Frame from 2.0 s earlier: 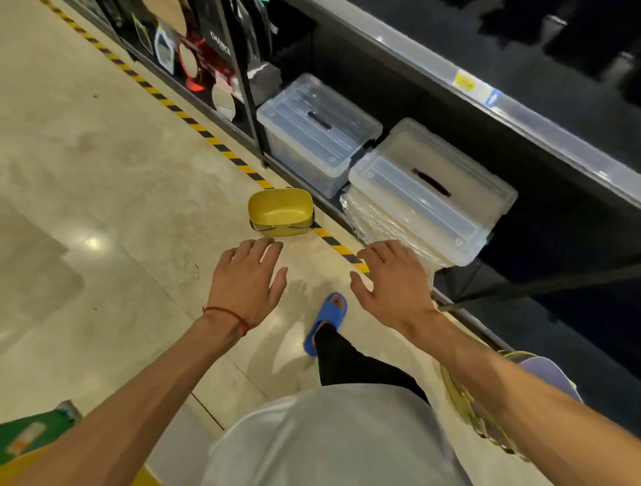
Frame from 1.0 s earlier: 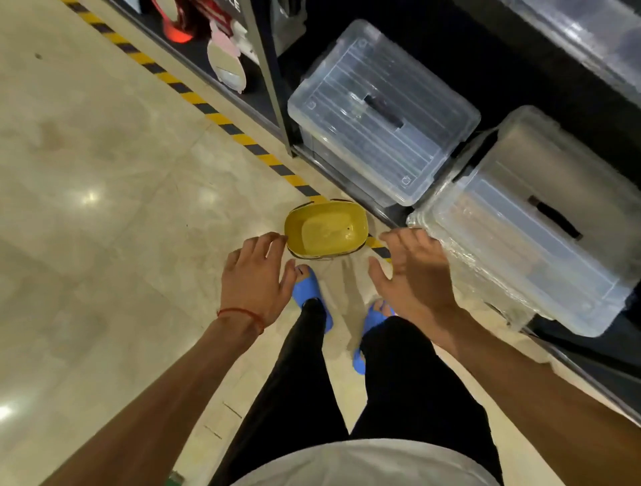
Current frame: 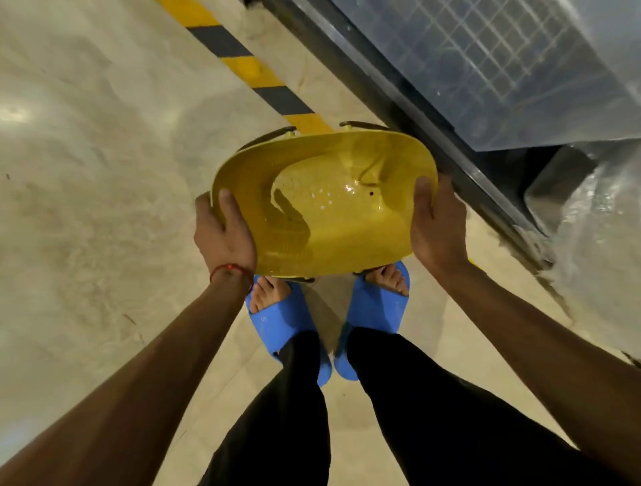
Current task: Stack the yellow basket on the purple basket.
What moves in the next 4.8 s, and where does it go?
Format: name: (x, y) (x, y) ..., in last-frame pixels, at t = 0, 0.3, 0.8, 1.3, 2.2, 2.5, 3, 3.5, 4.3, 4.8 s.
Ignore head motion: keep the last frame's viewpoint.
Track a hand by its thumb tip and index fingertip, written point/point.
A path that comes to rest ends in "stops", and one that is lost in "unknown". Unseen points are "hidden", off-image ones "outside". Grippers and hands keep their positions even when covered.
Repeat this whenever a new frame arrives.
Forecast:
yellow basket with round holes: (325, 203) (318, 214) hidden hidden hidden hidden hidden hidden outside outside
left hand: (220, 190)/(222, 195) (178, 208)/(198, 217) unknown
right hand: (425, 179)/(421, 182) (445, 179)/(431, 193) unknown

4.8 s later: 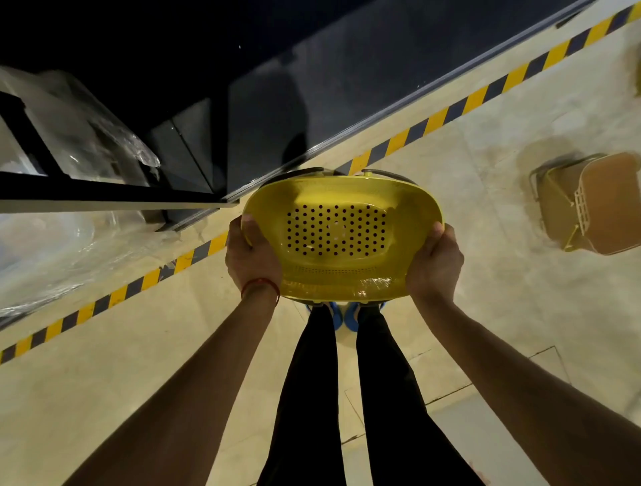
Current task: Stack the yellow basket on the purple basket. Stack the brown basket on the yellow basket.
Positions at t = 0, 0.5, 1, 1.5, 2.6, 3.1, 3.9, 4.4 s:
left hand: (242, 217)/(246, 212) (266, 234)/(239, 223) (323, 324)/(303, 269) outside outside outside outside (619, 161)/(606, 158)
right hand: (443, 224)/(424, 234) (439, 238)/(442, 227) (494, 354)/(494, 326) outside outside outside outside outside/(632, 243)

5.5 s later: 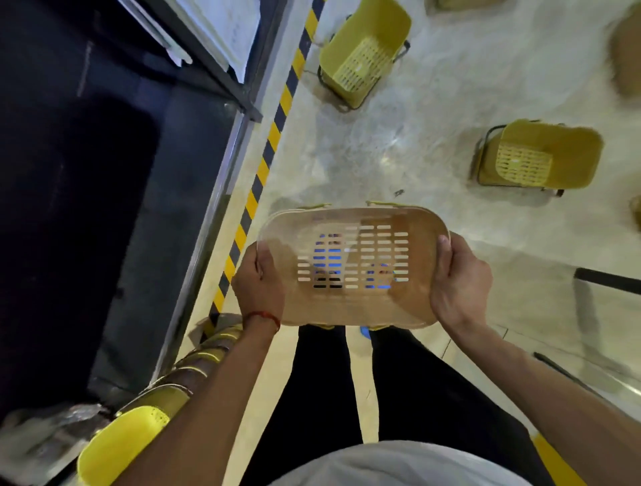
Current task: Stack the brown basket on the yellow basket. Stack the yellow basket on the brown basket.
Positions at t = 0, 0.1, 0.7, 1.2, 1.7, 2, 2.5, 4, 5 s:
brown slotted basket: (353, 267) (352, 280) (289, 443) outside outside outside outside (142, 452) (142, 452)
left hand: (259, 245)/(270, 251) (249, 273)/(262, 278) outside outside outside outside outside outside outside
right hand: (450, 236)/(439, 240) (452, 241)/(440, 238) (352, 385)/(348, 375) outside outside outside outside outside/(139, 470) outside

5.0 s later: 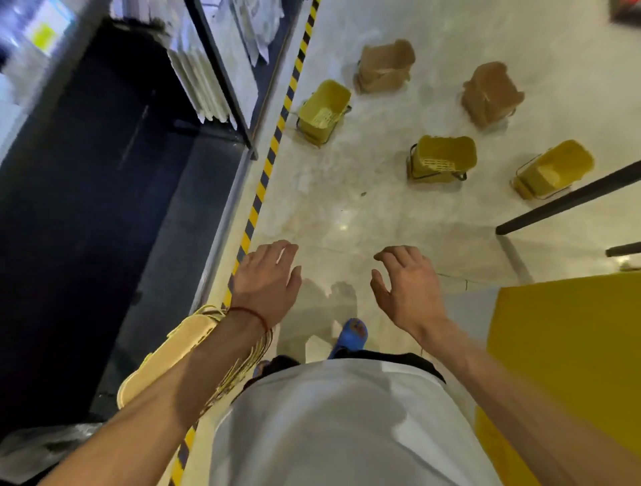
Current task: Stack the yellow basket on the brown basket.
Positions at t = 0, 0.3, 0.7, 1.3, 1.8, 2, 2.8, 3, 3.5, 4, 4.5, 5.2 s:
yellow slotted basket: (442, 158) (442, 158) (442, 158) (442, 158) (442, 158) (442, 158) (438, 167) (442, 161) (462, 114) (460, 88) (436, 97) (324, 219)
left hand: (296, 269)/(291, 250) (367, 190)/(362, 175) (453, 64)/(449, 58) (507, 18)/(498, 18) (496, 47)/(485, 51) (476, 75)/(468, 76) (418, 148)/(414, 149) (420, 141)/(416, 144) (435, 88)/(429, 91) (435, 60)/(426, 66) (422, 105)/(416, 110) (304, 288)/(305, 283)
right hand: (379, 273)/(382, 261) (454, 204)/(457, 195) (536, 98)/(540, 97) (578, 46)/(581, 47) (559, 65)/(557, 69) (531, 88)/(528, 91) (472, 152)/(472, 155) (479, 143)/(478, 147) (515, 83)/(510, 90) (520, 34)/(512, 43) (482, 11)/(470, 24) (343, 130)/(335, 139)

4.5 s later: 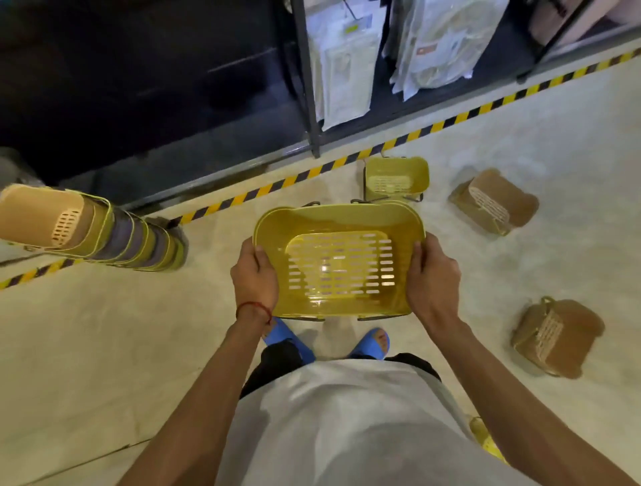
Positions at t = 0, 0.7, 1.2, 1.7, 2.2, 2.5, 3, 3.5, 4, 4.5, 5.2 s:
yellow slotted basket: (339, 261) (119, 232) (31, 195) (3, 175) outside (17, 200) (40, 213) (44, 220) (76, 229) (81, 230) (81, 228)
left hand: (256, 246)/(264, 246) outside/(7, 247) outside outside outside outside outside outside outside outside outside
right hand: (420, 241)/(415, 239) (149, 189)/(158, 190) (34, 133)/(51, 140) outside/(7, 134) outside outside/(14, 183) (20, 192)/(37, 201) (24, 197)/(41, 203) (59, 207)/(73, 207) (54, 208)/(68, 213) outside

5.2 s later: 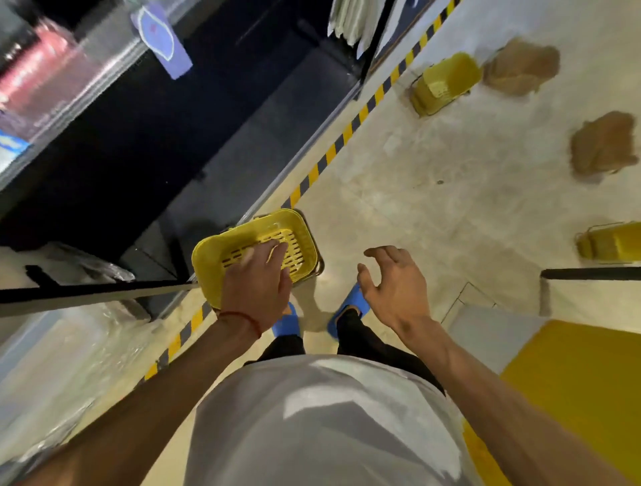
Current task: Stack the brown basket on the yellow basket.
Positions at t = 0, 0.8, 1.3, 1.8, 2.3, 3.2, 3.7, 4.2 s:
left hand: (285, 267)/(282, 247) (559, 177)/(555, 161) outside outside outside outside outside (623, 117)/(621, 118)
right hand: (364, 267)/(368, 256) (627, 220)/(629, 217) outside outside outside outside outside (625, 168)/(621, 168)

